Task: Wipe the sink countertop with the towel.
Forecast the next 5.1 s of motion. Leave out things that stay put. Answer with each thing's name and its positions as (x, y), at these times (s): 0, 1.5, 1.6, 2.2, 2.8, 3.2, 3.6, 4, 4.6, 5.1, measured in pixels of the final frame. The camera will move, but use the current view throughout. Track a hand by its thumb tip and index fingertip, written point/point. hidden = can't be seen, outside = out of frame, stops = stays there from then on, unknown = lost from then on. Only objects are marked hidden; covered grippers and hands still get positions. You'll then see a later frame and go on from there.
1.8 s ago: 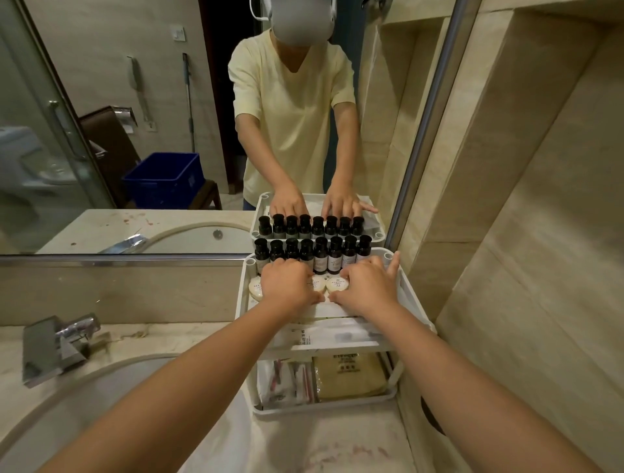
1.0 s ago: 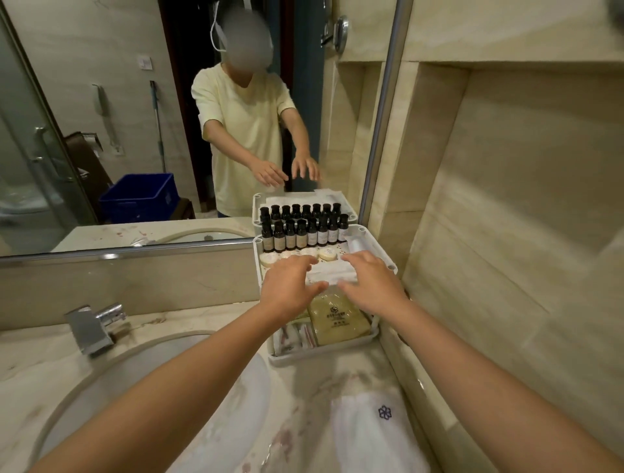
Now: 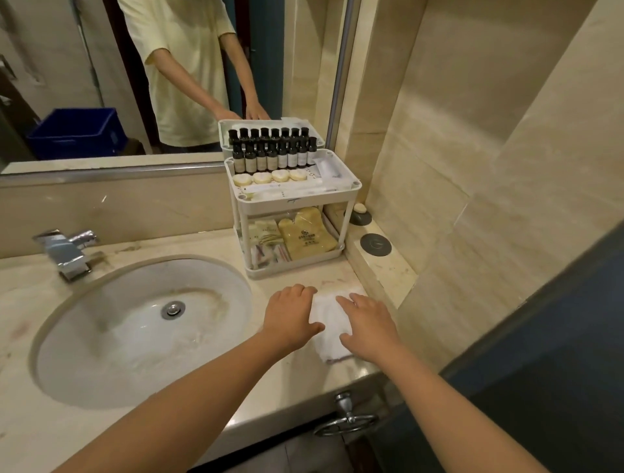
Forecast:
white towel with blue emblem: (337, 325) (322, 299) (322, 300) (323, 302) (301, 348) (284, 379) (284, 374) (284, 337) (280, 310) (278, 341)
left hand: (326, 319)/(315, 284) (325, 291)/(315, 269) (325, 290)/(315, 269) (324, 302)/(313, 278) (297, 370)/(283, 335) (269, 412)/(261, 374) (262, 392)/(258, 359) (263, 338)/(258, 313) (267, 308)/(259, 288) (264, 353)/(254, 326)
right hand: (340, 331)/(338, 292) (326, 290)/(321, 267) (324, 290)/(320, 266) (326, 302)/(318, 277) (300, 369)/(291, 331) (281, 409)/(270, 371) (276, 393)/(269, 360) (274, 341)/(268, 316) (275, 310)/(268, 288) (270, 352)/(265, 324)

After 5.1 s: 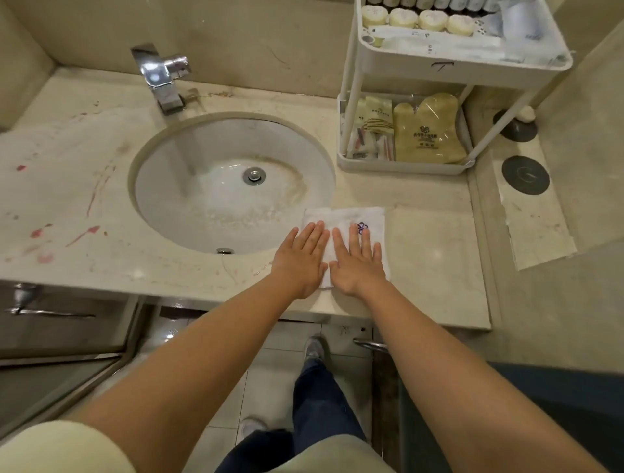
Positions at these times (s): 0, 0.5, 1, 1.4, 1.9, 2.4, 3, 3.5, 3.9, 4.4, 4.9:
white towel with blue emblem: (344, 247) (301, 276) (252, 282) (215, 281) (155, 276) (129, 263) (118, 245) (101, 233) (100, 208) (111, 154) (117, 122)
left hand: (327, 257)/(325, 225) (280, 289)/(277, 254) (231, 299)/(224, 263) (194, 300)/(184, 265) (140, 297)/(120, 270) (114, 276)/(90, 261) (98, 258)/(75, 235) (82, 241)/(75, 211) (81, 213)/(78, 184) (92, 158)/(94, 132) (100, 126)/(102, 102)
right hand: (334, 259)/(337, 228) (286, 292)/(292, 255) (241, 298)/(241, 261) (204, 299)/(201, 262) (150, 295)/(136, 262) (136, 267)/(112, 256) (128, 264)/(101, 236) (94, 250)/(96, 219) (92, 224)/(97, 193) (97, 168)/(105, 141) (105, 134)/(112, 110)

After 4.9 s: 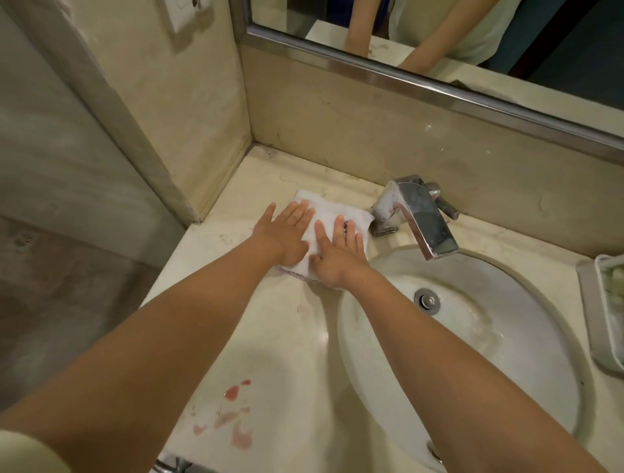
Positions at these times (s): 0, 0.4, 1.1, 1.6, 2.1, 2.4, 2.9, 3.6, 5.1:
white towel with blue emblem: (325, 236) (320, 198) (303, 204) (279, 252) (261, 338) (257, 393) (254, 432) (173, 394) (278, 192)
left hand: (306, 238)/(309, 206) (302, 199)/(305, 170) (283, 207)/(284, 178) (259, 259)/(255, 225) (238, 352)/(230, 309) (234, 407)/(225, 359) (231, 451)/(221, 395) (157, 413)/(140, 367) (264, 196)/(256, 165)
right hand: (313, 252)/(320, 219) (309, 211)/(315, 182) (290, 218)/(297, 188) (268, 269)/(270, 233) (251, 363)/(250, 317) (247, 419)/(245, 367) (246, 460)/(243, 402) (173, 418)/(161, 368) (271, 202)/(271, 175)

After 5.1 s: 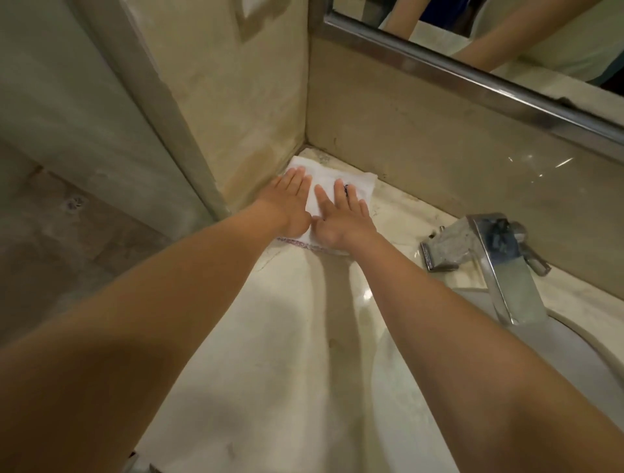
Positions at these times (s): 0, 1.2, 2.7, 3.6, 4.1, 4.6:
white towel with blue emblem: (325, 205) (275, 325) outside outside outside outside
left hand: (310, 208)/(305, 172) (252, 341)/(255, 293) outside outside outside outside
right hand: (316, 215)/(320, 184) (263, 347)/(275, 297) outside outside outside outside

